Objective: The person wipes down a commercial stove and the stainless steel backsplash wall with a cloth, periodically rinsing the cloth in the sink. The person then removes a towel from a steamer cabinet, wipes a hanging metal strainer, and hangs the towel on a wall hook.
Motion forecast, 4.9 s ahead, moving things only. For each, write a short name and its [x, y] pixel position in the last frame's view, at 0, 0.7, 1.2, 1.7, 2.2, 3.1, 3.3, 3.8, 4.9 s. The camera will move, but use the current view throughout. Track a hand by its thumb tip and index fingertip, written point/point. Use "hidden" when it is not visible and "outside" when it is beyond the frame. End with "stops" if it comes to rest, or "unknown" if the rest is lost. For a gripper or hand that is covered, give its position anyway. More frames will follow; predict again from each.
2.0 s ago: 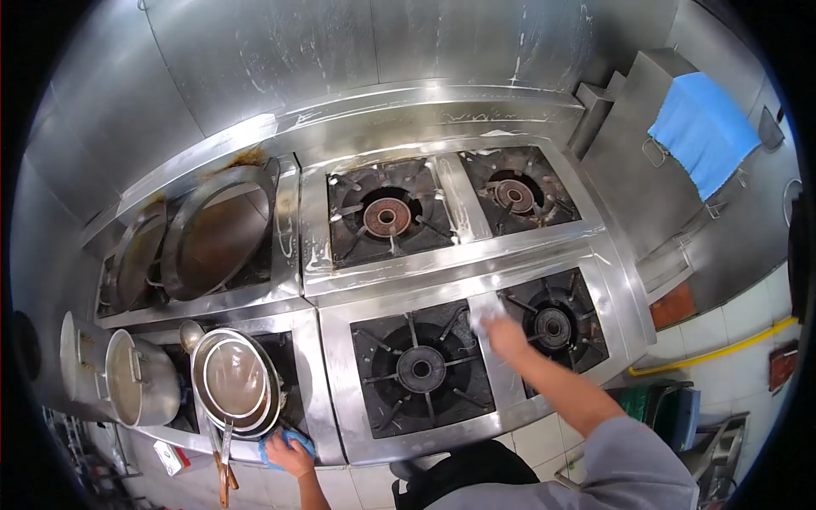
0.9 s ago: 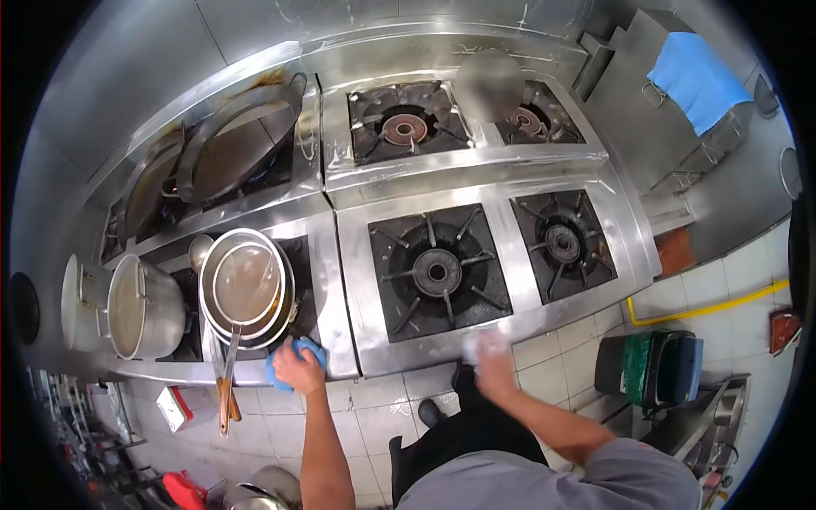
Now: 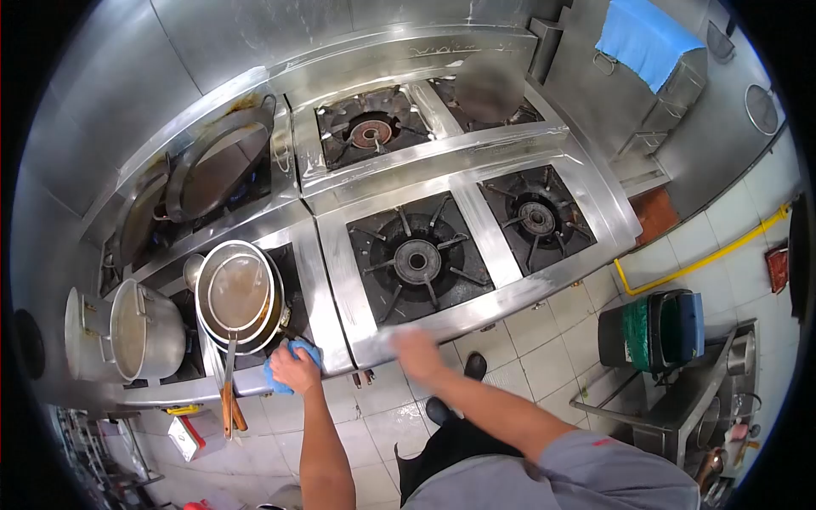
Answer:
soapy gray scouring pad: [396, 339] [404, 334] [413, 337] [346, 342] [358, 324] [322, 224] [412, 193] [418, 174] [512, 294]
right hand: [397, 344]/[392, 340] [412, 344]/[405, 336] [423, 339]/[416, 334] [352, 340]/[349, 337] [358, 311]/[361, 312] [329, 225]/[324, 226] [422, 197]/[409, 190] [405, 172]/[421, 171] [521, 305]/[518, 291]

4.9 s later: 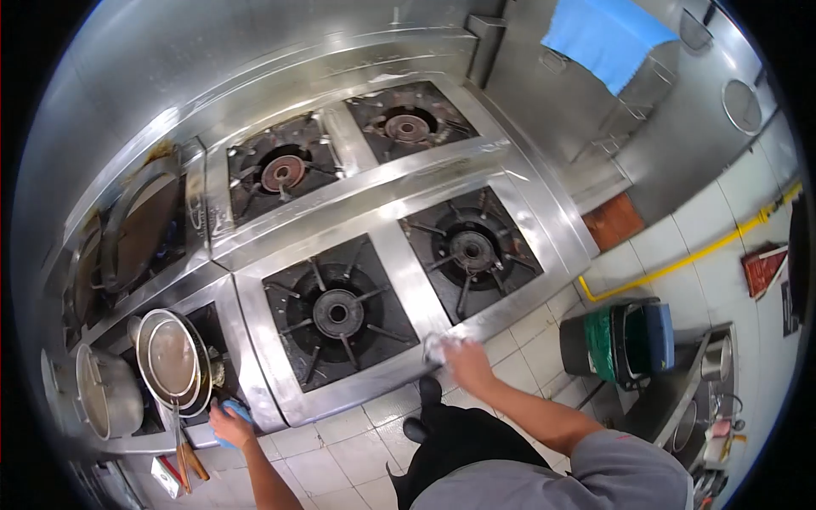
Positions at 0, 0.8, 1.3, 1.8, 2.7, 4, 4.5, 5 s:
blue cleaning cloth: [233, 419] [270, 417] [272, 425] hidden hidden hidden hidden hidden
soapy gray scouring pad: [439, 348] [540, 293] [541, 292] [530, 244] [507, 170] hidden hidden hidden
left hand: [225, 405]/[214, 399] [256, 408]/[242, 403] [256, 416]/[241, 409] unknown
right hand: [449, 359]/[446, 344] [536, 302]/[536, 292] [540, 301]/[538, 287] unknown

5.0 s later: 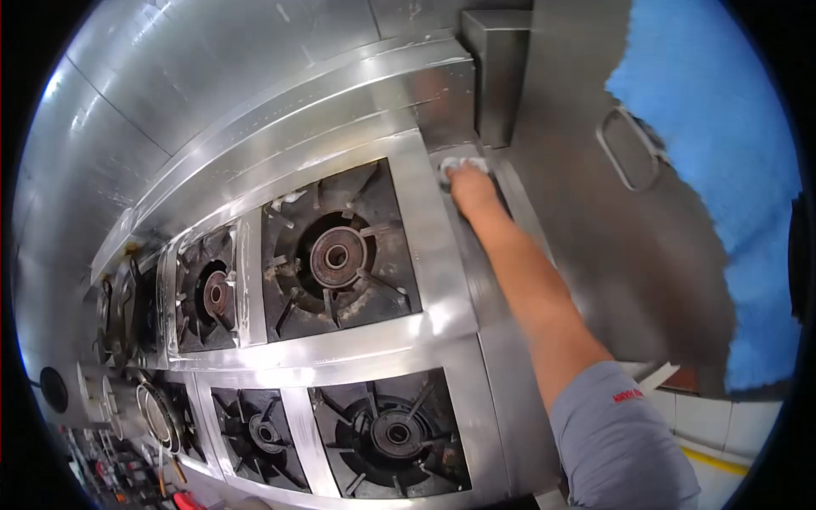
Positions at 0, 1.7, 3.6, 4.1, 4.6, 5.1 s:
soapy gray scouring pad: hidden [576, 412] outside outside hidden hidden

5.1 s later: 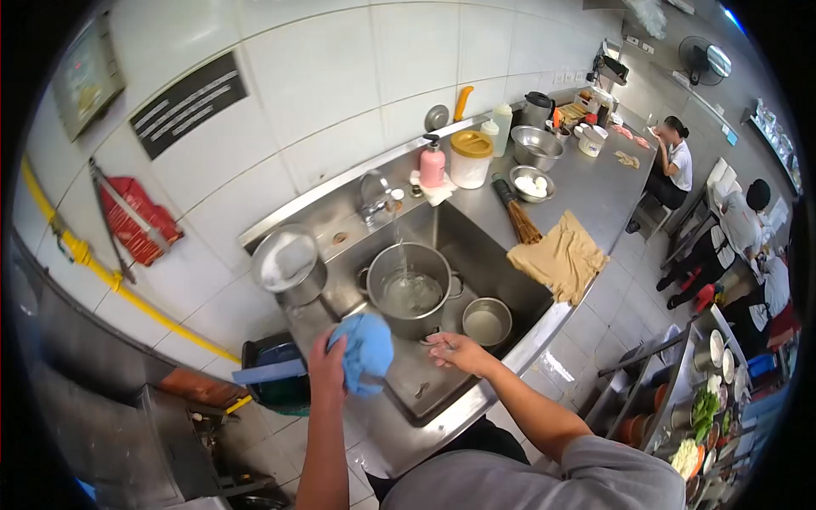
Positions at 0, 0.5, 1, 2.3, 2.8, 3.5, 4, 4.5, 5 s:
blue cleaning cloth: [362, 352] hidden hidden [423, 285] [402, 294] [413, 280] [400, 291] [411, 265] [401, 247]
left hand: [336, 336]/[336, 328] [418, 304]/[414, 300] [402, 300]/[403, 293] [400, 272]/[410, 273] [389, 275]/[380, 279] [385, 268]/[397, 270] [394, 276]/[382, 280] [391, 253]/[397, 259] [386, 225]/[366, 240]
right hand: [433, 349]/[428, 340] [496, 326]/[491, 314] [502, 323]/[495, 310] [405, 266]/[407, 264] [415, 289]/[415, 286] [399, 265]/[402, 261] [416, 286]/[418, 282] [415, 259]/[409, 255] [397, 229]/[391, 231]

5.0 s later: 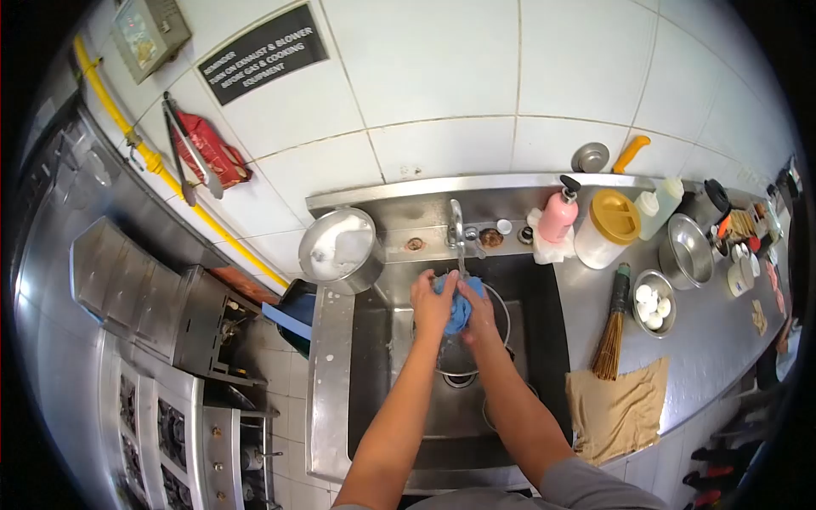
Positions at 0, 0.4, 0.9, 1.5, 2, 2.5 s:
blue cleaning cloth: [456, 303] [463, 326] [404, 373] [316, 431] outside outside
left hand: [453, 271]/[429, 270] [479, 323]/[485, 315] [486, 357]/[482, 350] [275, 473]/[294, 442] outside outside
right hand: [462, 282]/[457, 279] [439, 312]/[430, 300] [457, 317]/[460, 327] [331, 362]/[320, 355] outside outside

